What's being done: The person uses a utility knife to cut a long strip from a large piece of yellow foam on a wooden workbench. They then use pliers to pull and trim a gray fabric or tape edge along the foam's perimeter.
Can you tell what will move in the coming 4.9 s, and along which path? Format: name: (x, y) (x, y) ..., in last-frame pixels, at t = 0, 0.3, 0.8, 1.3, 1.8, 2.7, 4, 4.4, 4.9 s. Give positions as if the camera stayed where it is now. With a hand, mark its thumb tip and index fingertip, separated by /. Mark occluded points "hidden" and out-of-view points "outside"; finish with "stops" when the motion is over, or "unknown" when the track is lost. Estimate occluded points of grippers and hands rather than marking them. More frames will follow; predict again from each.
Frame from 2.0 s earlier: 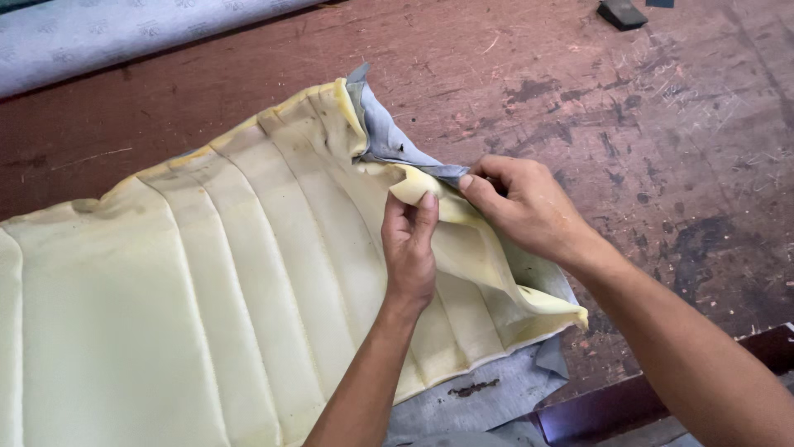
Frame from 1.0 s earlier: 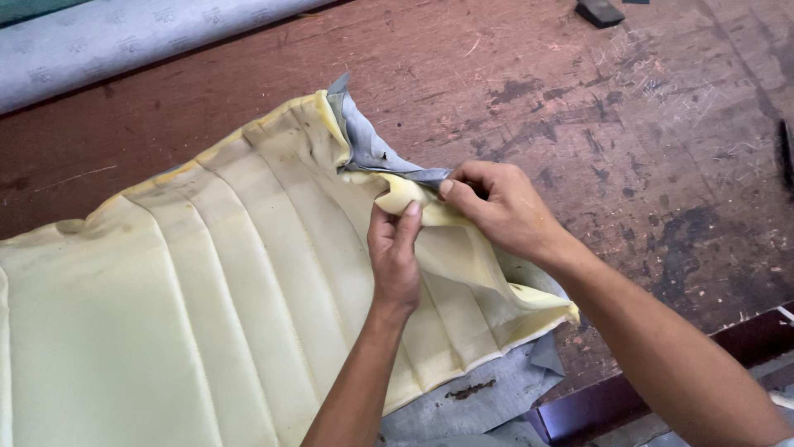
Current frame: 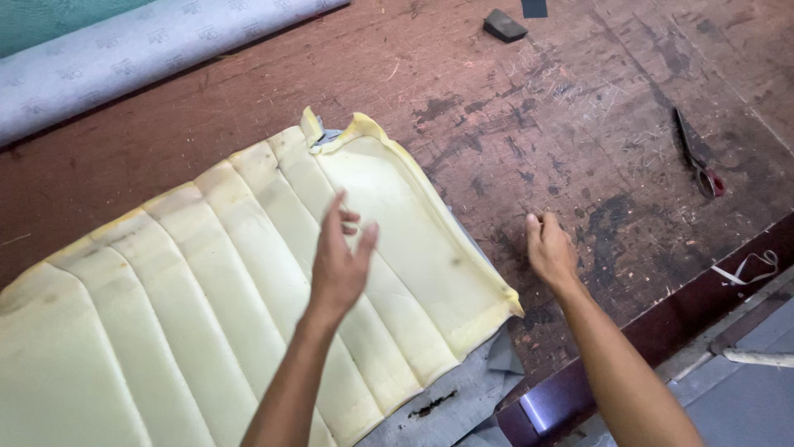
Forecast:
yellow ribbed foam pad with gray fabric cover: (205, 310) (193, 308) (222, 265) (237, 256) (222, 270) (176, 290) (197, 324) (241, 312) (199, 332)
small blue thread snips: (537, 222) (535, 224) (534, 235) (534, 235) (534, 235) (534, 235) (534, 235) (535, 223) (508, 207)
large scissors with red and black handles: (695, 159) (695, 159) (671, 162) (657, 170) (492, 186) (492, 196) (563, 181) stops
left hand: (372, 232)/(343, 199) (375, 316)/(357, 278) (357, 309)/(343, 276) (352, 313)/(338, 281) (359, 309)/(346, 275) (362, 318)/(347, 284) (511, 311)/(486, 284) (414, 312)/(399, 323) (438, 349)/(413, 325)
right hand: (529, 219)/(537, 221) (535, 231)/(544, 216) (670, 185)/(697, 174) (642, 183)/(651, 190) (496, 213)/(490, 200) (502, 223)/(476, 212) (560, 209)/(569, 198) (526, 230)/(538, 207) (502, 207)/(501, 211)

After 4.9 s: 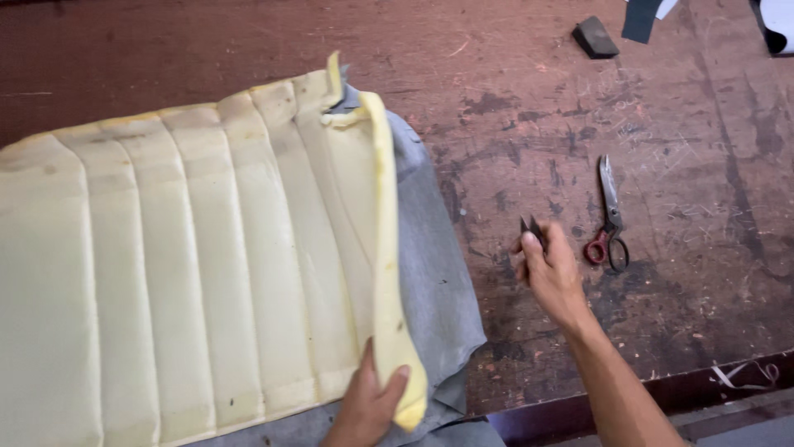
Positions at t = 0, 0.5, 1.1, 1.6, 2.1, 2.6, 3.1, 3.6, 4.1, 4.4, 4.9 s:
yellow ribbed foam pad with gray fabric cover: (167, 273) (153, 300) (141, 301) (170, 264) (157, 242) (178, 222) (176, 215) (183, 228) (179, 228) (179, 226) (183, 232)
small blue thread snips: (536, 236) (460, 220) (458, 319) (463, 274) (425, 201) (415, 193) (415, 196) stops
left hand: (405, 366)/(390, 328) (198, 384)/(162, 359) (376, 274)/(342, 238) (372, 208)/(372, 186) (378, 174)/(376, 169) (384, 172)/(389, 172) (384, 172)/(387, 173) (379, 172)/(382, 172) (383, 179)/(385, 174) (381, 177)/(384, 173) (374, 175)/(379, 174)
right hand: (528, 239)/(527, 241) (442, 230)/(448, 232) (429, 318)/(444, 301) (447, 271)/(452, 272) (424, 180)/(409, 193) (405, 165)/(396, 182) (403, 171)/(396, 187) (403, 176)/(398, 189) stops

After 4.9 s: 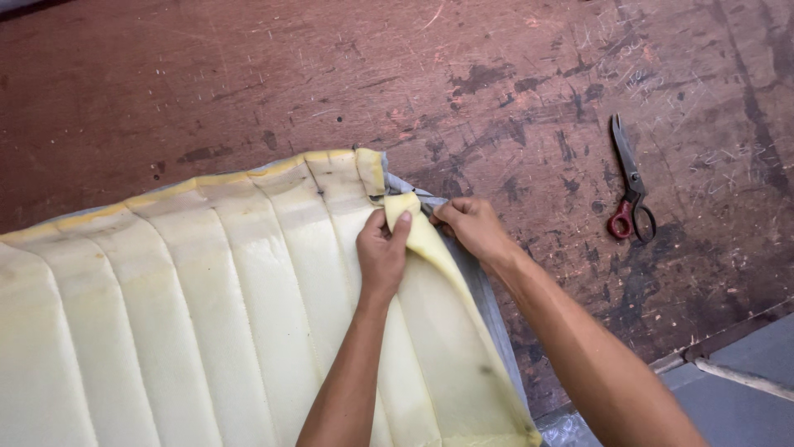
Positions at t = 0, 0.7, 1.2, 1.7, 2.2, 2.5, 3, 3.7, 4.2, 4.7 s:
yellow ribbed foam pad with gray fabric cover: (205, 335) (202, 336) (188, 345) stops
small blue thread snips: (440, 221) (455, 199) (438, 205) (432, 208) (429, 204) (429, 209) hidden hidden hidden (428, 214)
left hand: (407, 213)/(409, 207) (437, 190)/(410, 182) (415, 194)/(409, 194) (415, 212)/(411, 205) (420, 218)/(416, 210) (409, 219)/(409, 213) (415, 230)/(410, 221) (416, 235)/(413, 224) (412, 235)/(413, 225) (390, 228)/(389, 207)
right hand: (437, 209)/(432, 224) (462, 199)/(449, 209) (434, 208)/(443, 204) (436, 207)/(446, 221) (432, 203)/(442, 217) (433, 207)/(440, 219) (427, 211)/(438, 224) (424, 209)/(435, 223) (427, 212)/(437, 226) (437, 210)/(441, 225)

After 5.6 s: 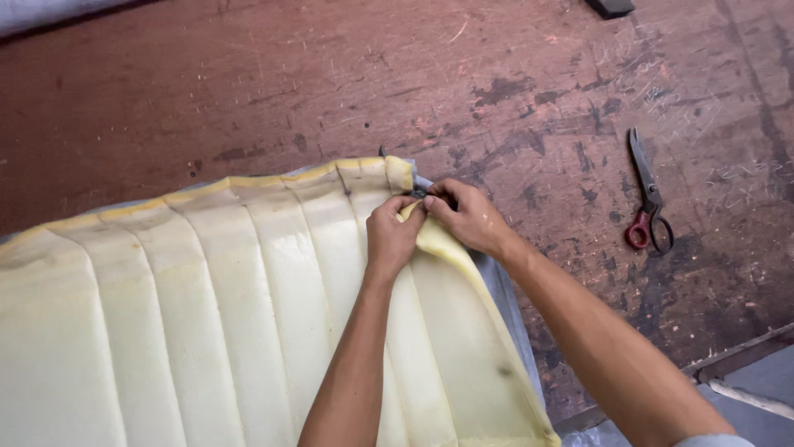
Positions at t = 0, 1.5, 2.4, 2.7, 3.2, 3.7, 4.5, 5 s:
small blue thread snips: (442, 199) hidden hidden hidden hidden hidden (446, 217) (455, 211)
left hand: (427, 203)/(419, 202) (424, 227)/(415, 225) (421, 219)/(418, 215) (422, 223)/(418, 217) (419, 225)/(417, 219) (413, 220)/(414, 218) (420, 212)/(412, 213) (411, 213)/(411, 212)
right hand: (430, 199)/(432, 199) (438, 217)/(442, 235) (438, 214)/(440, 224) (436, 212)/(435, 229) (438, 216)/(438, 231) (437, 215)/(438, 230) (450, 211)/(439, 219) (457, 201)/(437, 210)

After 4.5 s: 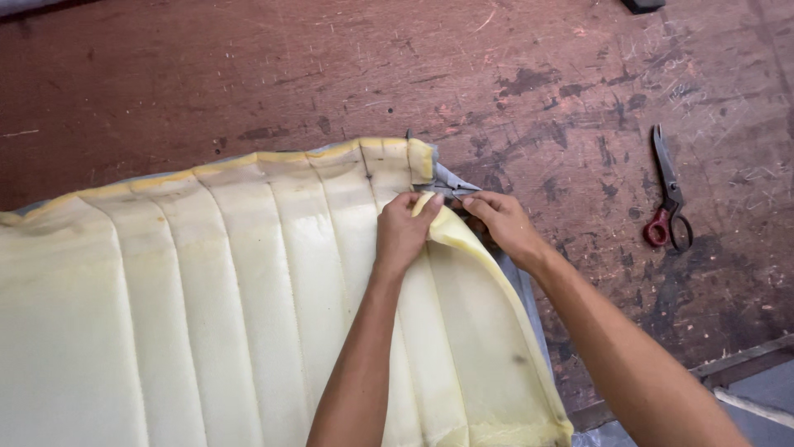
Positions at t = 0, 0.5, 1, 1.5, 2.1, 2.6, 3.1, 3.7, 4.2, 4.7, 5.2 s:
yellow ribbed foam pad with gray fabric cover: (236, 310) (234, 311) (228, 305) (228, 306) (233, 306) (231, 307) (226, 300) (258, 292) (302, 260) (314, 270) (306, 268)
small blue thread snips: (462, 206) (472, 199) (437, 191) (437, 192) (435, 191) (458, 204) (503, 293) (500, 304) (577, 240) (559, 290) (534, 328)
left hand: (436, 200)/(427, 201) (427, 200)/(427, 200) (430, 207)/(422, 199) (427, 209)/(420, 201) (426, 213)/(419, 204) (394, 199)/(395, 199) (479, 336)/(418, 269) (422, 323)/(401, 275) (527, 286)/(511, 242) (519, 330)/(562, 328) (476, 324)/(490, 303)
right hand: (466, 200)/(454, 208) (474, 190)/(453, 199) (442, 191)/(448, 209) (439, 194)/(445, 207) (439, 193)/(443, 209) (450, 207)/(446, 204) (499, 280)/(484, 266) (488, 305)/(481, 289) (605, 224)/(559, 213) (574, 280)/(549, 265) (529, 341)/(536, 314)

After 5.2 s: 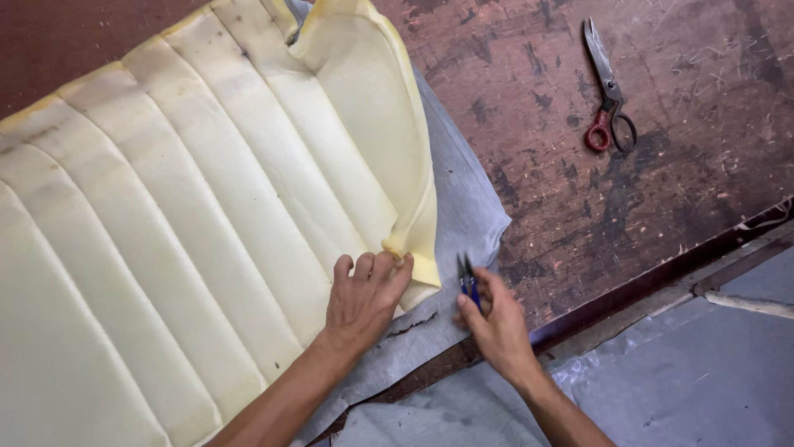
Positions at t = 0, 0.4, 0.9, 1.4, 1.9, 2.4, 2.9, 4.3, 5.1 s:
yellow ribbed foam pad with gray fabric cover: (180, 230) (178, 232) (185, 231) (202, 224) (198, 227) (190, 229) stops
small blue thread snips: (469, 283) (464, 312) (456, 315) (462, 318) (462, 322) (459, 318) (457, 316) stops
left hand: (394, 281)/(408, 257) (388, 277)/(405, 252) (416, 287)/(419, 265) (442, 322)/(435, 266) (435, 290)/(429, 277) (434, 303)/(436, 290) (434, 305)/(436, 294) (435, 301)/(432, 293) (432, 299)/(434, 284)
right hand: (462, 296)/(473, 268) (459, 319)/(465, 288) (454, 328)/(463, 292) (463, 332)/(469, 296) (462, 337)/(468, 300) (456, 330)/(463, 293) (453, 332)/(472, 307) (456, 327)/(462, 299) (460, 330)/(460, 300)

